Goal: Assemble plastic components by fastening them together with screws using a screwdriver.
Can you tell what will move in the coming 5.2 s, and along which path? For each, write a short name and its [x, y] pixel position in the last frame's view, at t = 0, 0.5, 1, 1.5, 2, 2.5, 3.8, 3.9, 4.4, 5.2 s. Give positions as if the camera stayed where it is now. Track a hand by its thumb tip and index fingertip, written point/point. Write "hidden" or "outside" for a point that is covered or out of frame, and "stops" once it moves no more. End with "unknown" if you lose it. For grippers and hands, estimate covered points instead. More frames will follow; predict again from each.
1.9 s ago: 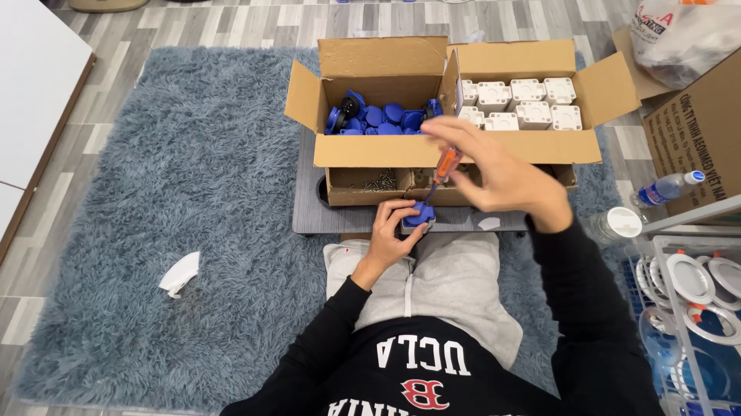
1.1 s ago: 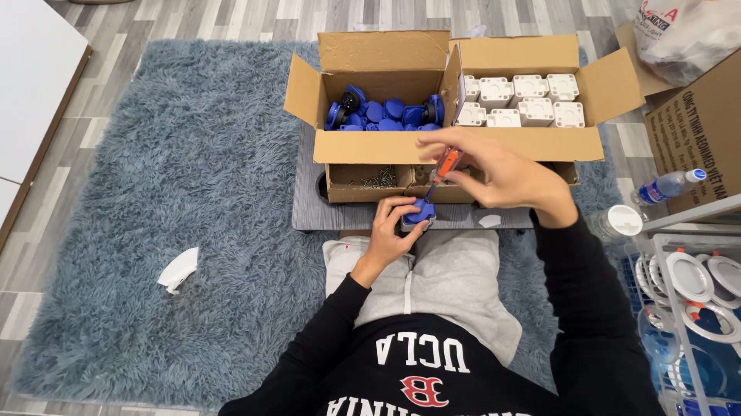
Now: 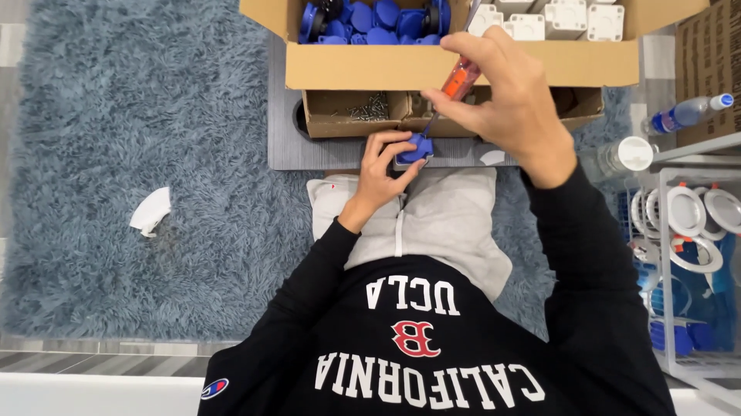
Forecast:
orange-handled screwdriver: [455, 87] [459, 94] [494, 95] [422, 107] [427, 110] [513, 145] [526, 161] [525, 162] [519, 165] [527, 163]
small metal screw: hidden hidden hidden hidden hidden [384, 111] [384, 136] [383, 136] [386, 135] [388, 155]
left hand: [422, 160]/[414, 146] [423, 163]/[415, 149] [425, 168]/[416, 154] [425, 167]/[416, 155] [425, 167]/[420, 154] [378, 132]/[368, 111] [375, 136]/[372, 132] [374, 135]/[370, 132] [374, 135]/[372, 131] [383, 158]/[378, 152]
right hand: [426, 85]/[448, 45] [451, 102]/[440, 57] [476, 82]/[528, 33] [423, 116]/[432, 101] [421, 115]/[439, 102] [522, 147]/[557, 140] [555, 162]/[586, 156] [552, 163]/[586, 158] [534, 168]/[577, 164] [544, 165]/[608, 136]

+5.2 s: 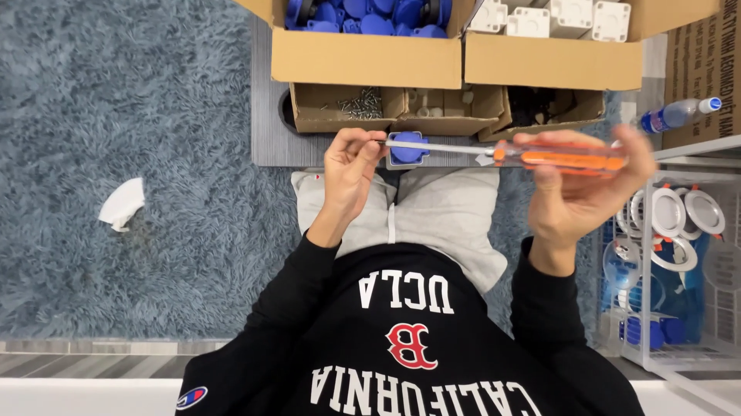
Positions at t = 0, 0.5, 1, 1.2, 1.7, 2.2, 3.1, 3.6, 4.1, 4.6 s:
orange-handled screwdriver: [528, 156] [521, 128] [498, 127] [488, 126] [490, 134] [474, 123] [473, 128] stops
small metal screw: [380, 142] [425, 162] [420, 165] [421, 167] hidden hidden hidden hidden hidden hidden
left hand: [374, 144]/[369, 138] [413, 168]/[415, 151] [423, 169]/[420, 148] [423, 168]/[420, 149] [423, 169]/[420, 149] [421, 165]/[418, 146] [422, 163]/[422, 142] stops
right hand: [544, 159]/[616, 131] [532, 125]/[593, 86] [505, 128]/[546, 85] [490, 134]/[531, 80] [442, 146]/[511, 83] [471, 142]/[473, 77] [464, 139]/[461, 87] [445, 121]/[461, 75] [454, 133]/[459, 91] [466, 142]/[446, 81]

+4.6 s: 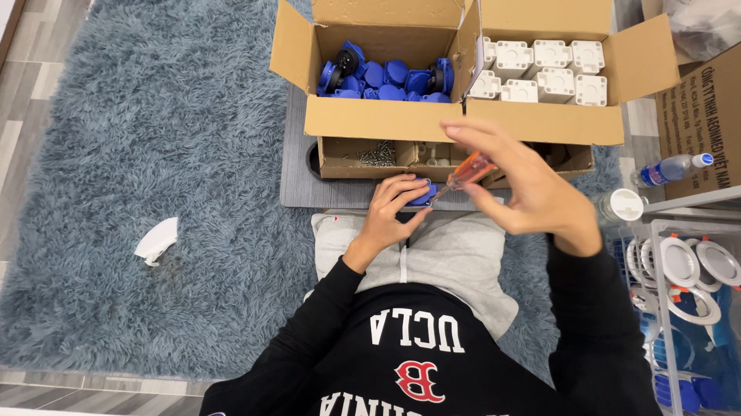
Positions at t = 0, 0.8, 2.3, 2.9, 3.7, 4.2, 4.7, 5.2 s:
orange-handled screwdriver: [467, 172] [466, 179] [507, 158] [424, 166] [483, 198] [496, 217] stops
white socket with blue cap: [423, 194] [423, 194] [423, 197] [422, 202] [407, 195] [408, 177] stops
small metal screw: hidden hidden hidden hidden [388, 158] [393, 194] [395, 205] [393, 210]
left hand: [432, 206]/[431, 189] [433, 206]/[432, 188] [432, 208]/[429, 191] [433, 215]/[431, 197] [411, 208]/[401, 191] [389, 202]/[388, 183] [389, 208]/[390, 197] [391, 214]/[391, 202]
right hand: [466, 185]/[446, 136] [461, 191]/[441, 152] [499, 165]/[542, 114] [418, 175]/[428, 163] [481, 203]/[527, 199] [515, 223]/[550, 214] stops

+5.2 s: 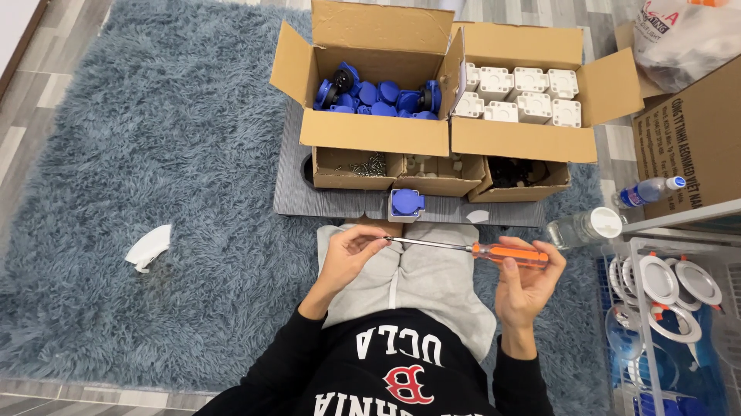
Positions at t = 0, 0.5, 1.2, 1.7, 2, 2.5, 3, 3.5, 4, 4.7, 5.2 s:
orange-handled screwdriver: [493, 252] [475, 252] [397, 240] [397, 224] [409, 224] [406, 237] [414, 235] [414, 230] [415, 234] [417, 225] [417, 231]
white socket with blue cap: [405, 205] [405, 205] [405, 205] [419, 241] stops
small metal screw: [388, 238] [377, 264] hidden hidden hidden hidden hidden hidden hidden hidden hidden
left hand: [386, 242]/[386, 231] [411, 270]/[413, 240] [406, 261]/[382, 208] [406, 236]/[389, 206] [418, 238]/[414, 202] [403, 230]/[422, 208] [416, 231]/[432, 200] [419, 228]/[435, 199] [411, 224]/[440, 201] [432, 233]/[435, 197] [425, 242]/[436, 203]
right hand: [512, 258]/[541, 244] [487, 255]/[523, 226] [433, 246]/[442, 223] [423, 257]/[438, 232] stops

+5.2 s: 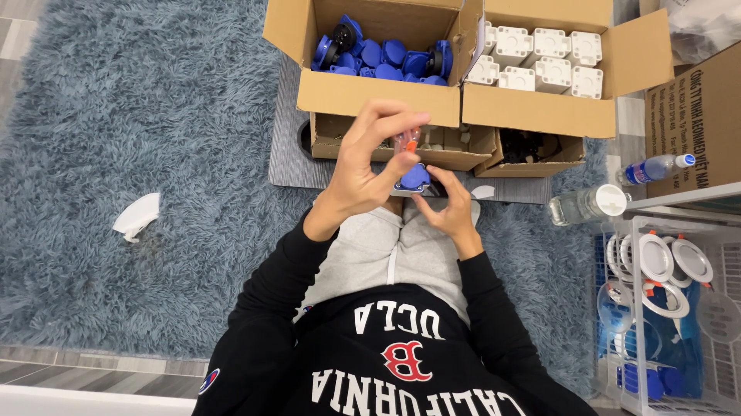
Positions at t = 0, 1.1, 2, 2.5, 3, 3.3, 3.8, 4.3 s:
left hand: [414, 154]/[427, 114] [414, 151]/[423, 122] [428, 159]/[429, 124] [424, 154]/[427, 121] [431, 158]/[433, 121] [424, 160]/[432, 121] [428, 169]/[431, 121] [428, 170]/[425, 136]

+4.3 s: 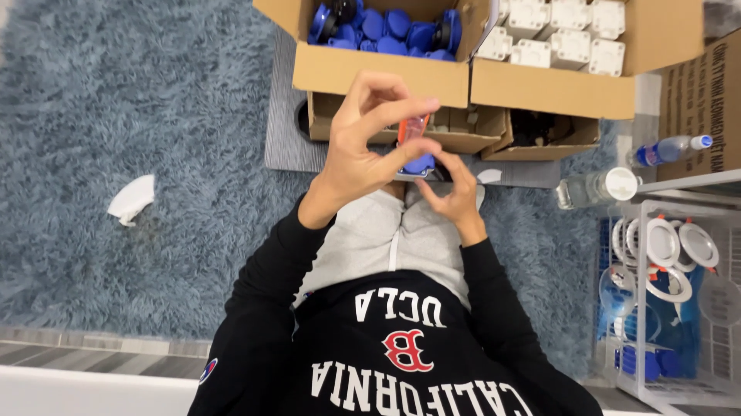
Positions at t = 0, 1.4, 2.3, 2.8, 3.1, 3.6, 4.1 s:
orange-handled screwdriver: [412, 128] [426, 141] [337, 101] [362, 111] [368, 113] [334, 127] [311, 170]
small metal screw: hidden hidden hidden hidden hidden [404, 112] [437, 191]
left hand: [436, 143]/[433, 105] [423, 149]/[445, 117] [366, 117]/[291, 48] [375, 116]/[357, 100] [381, 119]/[364, 102] [358, 132]/[305, 102] [316, 180]/[231, 137]
right hand: [418, 177]/[435, 152] [417, 182]/[433, 159] [415, 183]/[430, 158] [415, 184]/[432, 160] [414, 185]/[431, 160] [415, 184]/[431, 157] [416, 205]/[430, 184]

